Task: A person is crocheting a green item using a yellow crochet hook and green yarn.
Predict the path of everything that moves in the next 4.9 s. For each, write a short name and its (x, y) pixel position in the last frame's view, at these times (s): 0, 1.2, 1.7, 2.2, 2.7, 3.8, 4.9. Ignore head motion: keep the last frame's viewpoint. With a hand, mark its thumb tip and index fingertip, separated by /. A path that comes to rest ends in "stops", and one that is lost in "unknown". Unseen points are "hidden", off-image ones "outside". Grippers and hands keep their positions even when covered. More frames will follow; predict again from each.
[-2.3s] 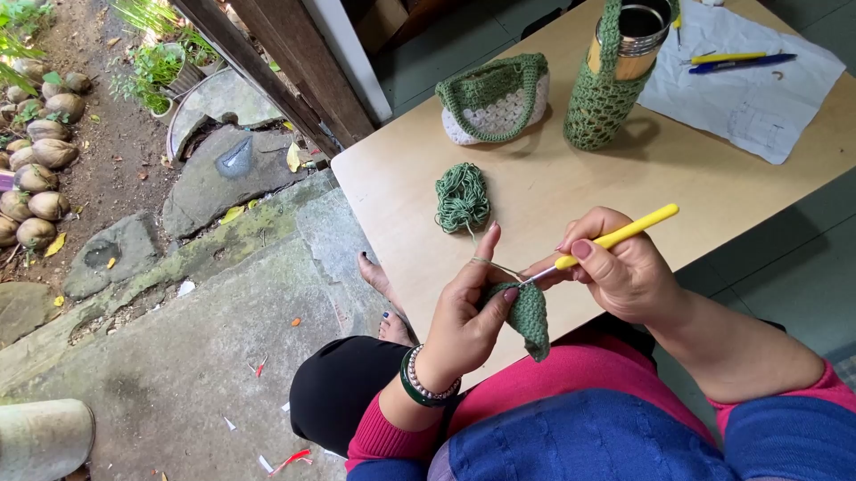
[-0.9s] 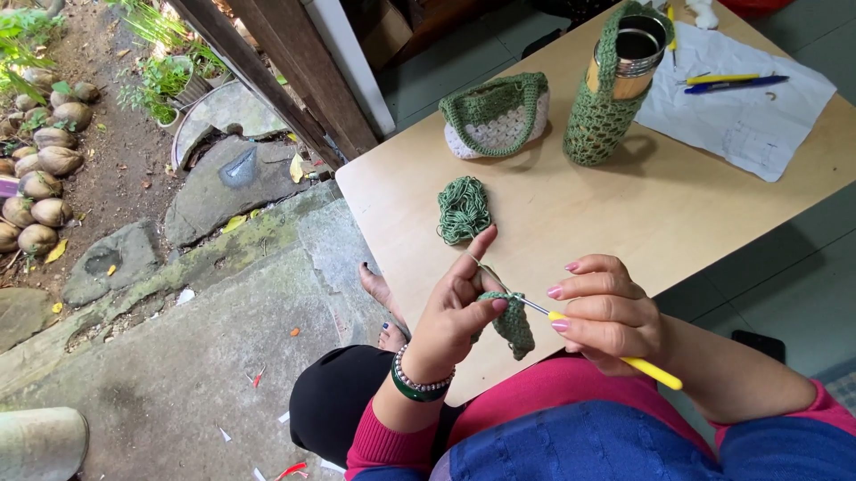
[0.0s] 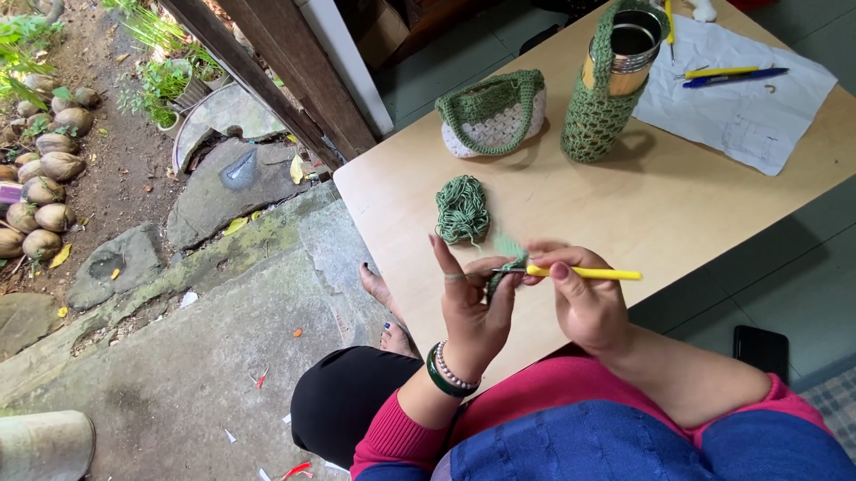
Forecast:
yellow crochet hook: (572, 273) (608, 269) (611, 244) (597, 242) (568, 250) (555, 268) (587, 303)
small green crochet piece: (508, 262) (562, 269) (611, 303) (579, 299) (540, 295) (492, 285) (474, 328)
left hand: (512, 277)/(432, 238) (497, 259)/(480, 214) (499, 269)/(480, 290) (557, 322)/(542, 254) (529, 281)/(502, 228) (493, 279)/(461, 232) (482, 310)/(506, 253)
right hand: (556, 264)/(538, 262) (562, 258)/(566, 269) (584, 258)/(594, 274) (564, 254)/(566, 271) (555, 242)/(542, 249) (559, 267)/(536, 254) (569, 312)/(550, 303)

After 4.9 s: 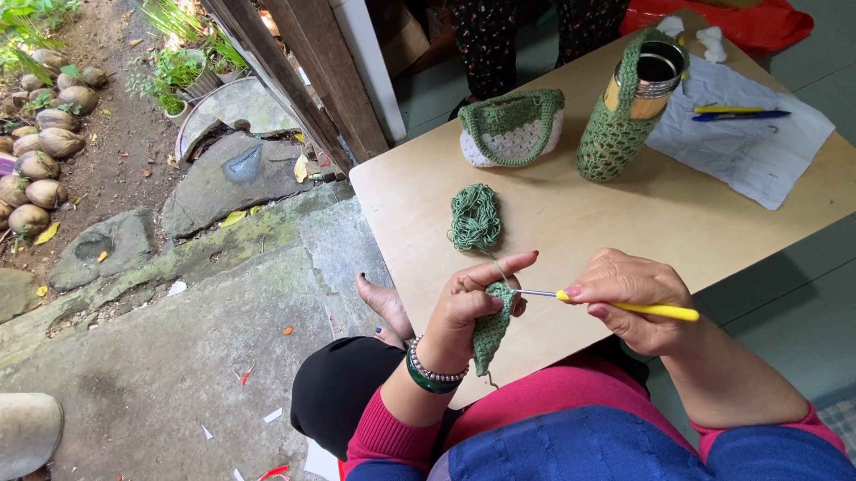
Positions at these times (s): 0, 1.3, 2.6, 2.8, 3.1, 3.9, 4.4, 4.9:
yellow crochet hook: (609, 303) (583, 257) (617, 260) (621, 266) (623, 275) (564, 329) (568, 311) (588, 323)
small green crochet piece: (491, 325) (541, 300) (535, 317) (535, 310) (534, 305) (520, 277) (515, 287) (510, 284)
left hand: (500, 308)/(526, 255) (544, 297)/(536, 255) (529, 298)/(528, 261) (531, 298)/(528, 260) (525, 292)/(524, 256) (524, 279)/(495, 232) (518, 287)/(510, 233) (513, 283)/(510, 239)
right hand: (591, 311)/(572, 302) (580, 245)/(569, 252) (612, 252)/(599, 262) (611, 260)/(599, 270) (606, 266)/(595, 272) (540, 312)/(535, 299) (544, 316)/(533, 315) (568, 331)/(554, 318)

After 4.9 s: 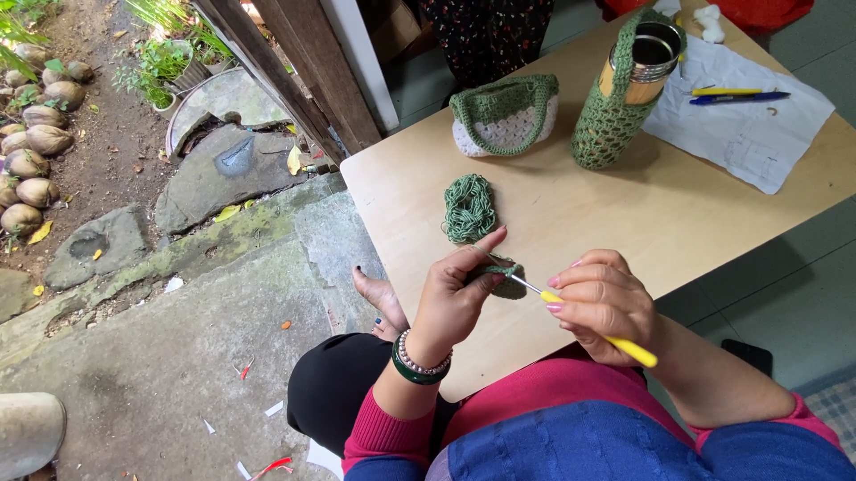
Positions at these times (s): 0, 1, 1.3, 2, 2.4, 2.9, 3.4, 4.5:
yellow crochet hook: (583, 318) (560, 269) (586, 289) (601, 313) (605, 317) (583, 264) (581, 251) (553, 294)
small green crochet piece: (504, 278) (506, 278) (515, 302) (500, 324) (493, 322) (543, 310) (544, 329) (519, 287)
left hand: (507, 276)/(504, 232) (505, 277)/(464, 223) (507, 290)/(481, 227) (498, 314)/(512, 247) (497, 313)/(517, 251) (531, 298)/(518, 240) (531, 315)/(534, 255) (527, 293)/(532, 244)
right hand: (562, 326)/(549, 313) (566, 271)/(548, 258) (577, 301)/(562, 290) (581, 323)/(564, 315) (584, 325)/(567, 322) (578, 257)/(567, 265) (572, 242)/(565, 252) (531, 289)/(529, 275)

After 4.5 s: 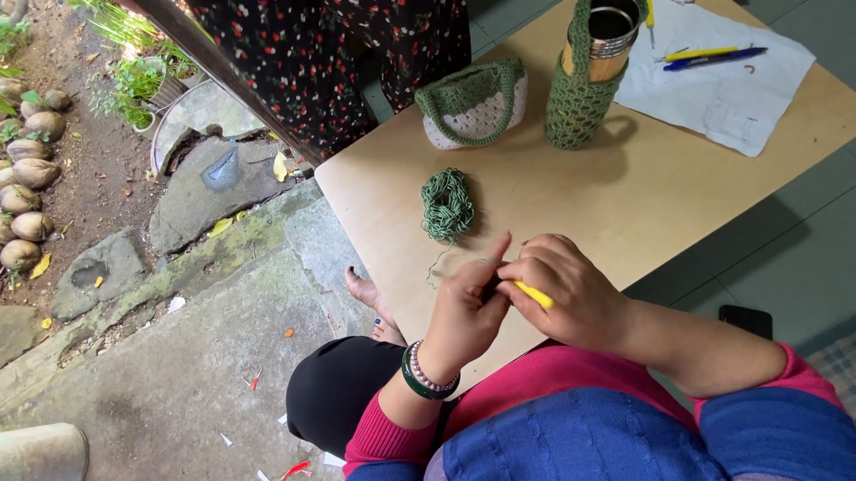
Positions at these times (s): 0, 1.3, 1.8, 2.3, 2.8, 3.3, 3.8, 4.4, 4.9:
yellow crochet hook: (527, 290) (391, 271) (414, 267) (448, 256) (571, 167) (552, 204) (520, 205) (565, 200) (552, 145)
small green crochet piece: (495, 285) (423, 249) (440, 247) (480, 242) (520, 195) (492, 197) (489, 177) (491, 204) (487, 201)
left hand: (505, 290)/(504, 240) (402, 260)/(400, 248) (423, 258)/(421, 245) (462, 247)/(460, 231) (505, 196)/(510, 135) (481, 206)/(479, 138) (475, 194)/(442, 138) (464, 205)/(473, 149) (466, 192)/(465, 151)
right hand: (505, 287)/(501, 273) (740, 210)/(732, 209) (739, 205)/(731, 203) (773, 169)/(802, 140) (542, 171)/(530, 165) (519, 209)/(516, 196) (489, 212)/(486, 203) (542, 215)/(526, 207) (561, 125)/(544, 145)

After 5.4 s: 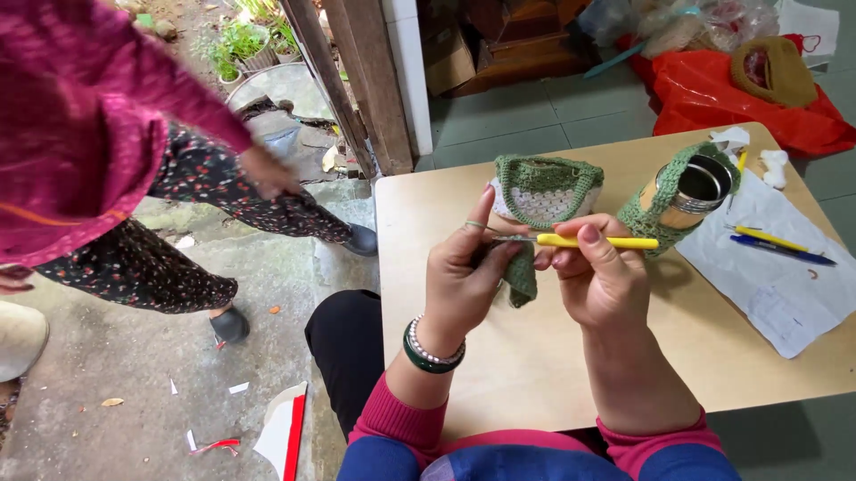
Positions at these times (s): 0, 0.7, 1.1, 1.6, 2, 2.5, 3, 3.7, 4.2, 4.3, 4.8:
yellow crochet hook: (578, 242) (575, 249) (606, 263) (629, 260) (599, 241) (610, 240) (626, 259) (562, 290) (580, 288) (585, 288) (578, 247)
small green crochet piece: (518, 271) (512, 275) (504, 285) (510, 291) (545, 294) (541, 307) (548, 298) (526, 255) (517, 258) (516, 260) (523, 253)
left hand: (519, 245)/(492, 188) (501, 250)/(462, 190) (502, 261)/(481, 194) (521, 274)/(514, 208) (529, 276)/(525, 210) (518, 277)/(530, 214) (519, 276)/(524, 210) (520, 259)/(474, 198) (499, 259)/(479, 194) (503, 258)/(483, 194) (513, 249)/(483, 187)
right hand: (589, 228)/(565, 225) (585, 256)/(563, 238) (598, 277)/(581, 258) (634, 260)/(611, 256) (603, 225)/(585, 237) (610, 227)/(597, 235) (611, 249)/(598, 247) (541, 287)/(535, 265) (560, 302)/(546, 294) (568, 299)/(553, 290) (581, 244)/(563, 234)

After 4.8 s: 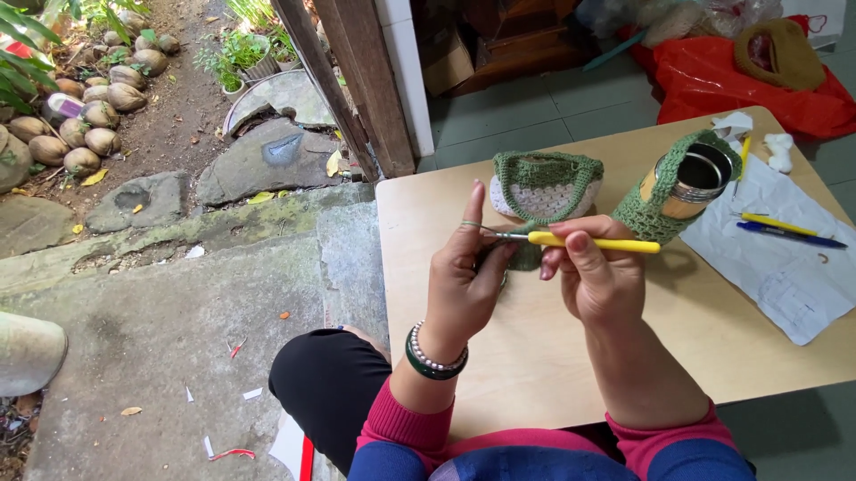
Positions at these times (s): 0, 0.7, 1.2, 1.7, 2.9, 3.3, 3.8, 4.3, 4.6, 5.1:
yellow crochet hook: (575, 242) (579, 247) (600, 266) (609, 271) (617, 241) (618, 262) (588, 300) (568, 292) (593, 296) (613, 265)
small green crochet piece: (519, 250) (509, 258) (502, 297) (501, 312) (535, 293) (537, 290) (540, 282) (533, 267) (532, 303) (529, 282)
left hand: (510, 246)/(476, 186) (500, 254)/(455, 196) (493, 276)/(483, 205) (500, 283)/(508, 213) (513, 275)/(504, 206) (507, 267)/(496, 203) (523, 260)/(501, 218) (518, 268)/(473, 197) (504, 294)/(504, 208) (509, 276)/(491, 204)
right hand: (578, 238)/(560, 229) (582, 255)/(570, 242) (592, 280)/(578, 270) (606, 282)/(586, 277) (616, 231)/(602, 235) (600, 250)/(591, 253) (559, 286)/(559, 273) (550, 305)/(548, 285) (583, 313)/(566, 307) (606, 267)/(591, 261)

